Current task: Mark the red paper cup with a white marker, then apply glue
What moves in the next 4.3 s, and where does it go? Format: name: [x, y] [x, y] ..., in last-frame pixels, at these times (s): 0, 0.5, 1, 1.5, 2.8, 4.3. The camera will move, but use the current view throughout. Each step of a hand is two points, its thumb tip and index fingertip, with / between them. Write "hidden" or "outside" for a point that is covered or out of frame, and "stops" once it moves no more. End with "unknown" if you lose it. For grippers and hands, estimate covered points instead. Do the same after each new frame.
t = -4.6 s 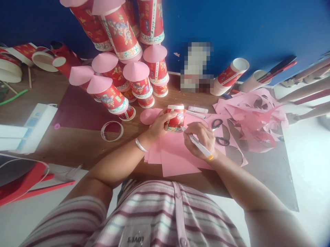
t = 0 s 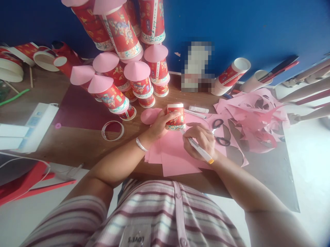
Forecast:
white marker with orange end: [200, 150] [199, 148] [199, 147] [199, 146] [200, 147] [210, 75]
right hand: [186, 136]/[185, 140] [188, 134]/[185, 138] [187, 132]/[185, 138] [188, 133]/[185, 138] [188, 132]/[186, 136] [209, 75]/[201, 67]

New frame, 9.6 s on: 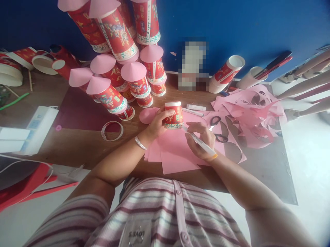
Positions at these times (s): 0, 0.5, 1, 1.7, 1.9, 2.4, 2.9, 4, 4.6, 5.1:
left hand: [174, 116]/[174, 113] [171, 106]/[175, 110] [175, 110]/[178, 110] [177, 112]/[178, 111] [179, 112]/[179, 111] [179, 113]/[180, 110] [180, 113]/[179, 112] unknown
right hand: [186, 134]/[188, 133] [182, 140]/[182, 141] [187, 134]/[187, 134] [185, 134]/[184, 135] [184, 134]/[183, 136] [184, 133]/[184, 135] [185, 131]/[185, 134] stops

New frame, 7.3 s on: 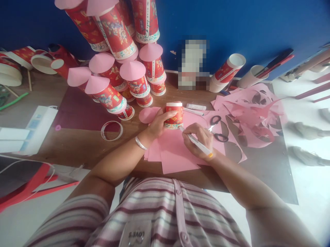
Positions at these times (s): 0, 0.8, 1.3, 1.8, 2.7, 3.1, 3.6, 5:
right hand: [185, 132]/[185, 136] [186, 134]/[185, 137] [184, 135]/[183, 138] [181, 138]/[180, 141] [184, 134]/[184, 137] [184, 134]/[184, 137] [186, 133]/[186, 135] [186, 132]/[186, 133]

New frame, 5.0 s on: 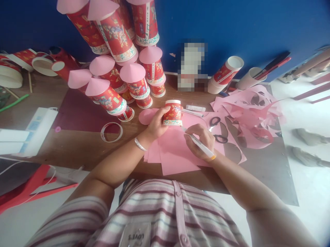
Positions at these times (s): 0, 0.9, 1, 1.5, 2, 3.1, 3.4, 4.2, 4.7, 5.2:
red patterned paper cup: [173, 113] [174, 115] [173, 115] [173, 115] [174, 116] [184, 104] [177, 110] [178, 110] [181, 111] [177, 112]
white marker with orange end: [201, 146] [201, 146] [200, 146] [199, 143] [191, 137] [202, 125] [196, 128] [203, 127] [211, 121] [197, 126]
right hand: [186, 133]/[186, 134] [185, 134]/[186, 136] [185, 134]/[186, 136] [187, 133]/[184, 132] [184, 128]/[182, 130] [192, 118]/[195, 119] [191, 122]/[188, 123] [193, 119]/[197, 117] [203, 113]/[198, 112] [188, 120]/[186, 111]

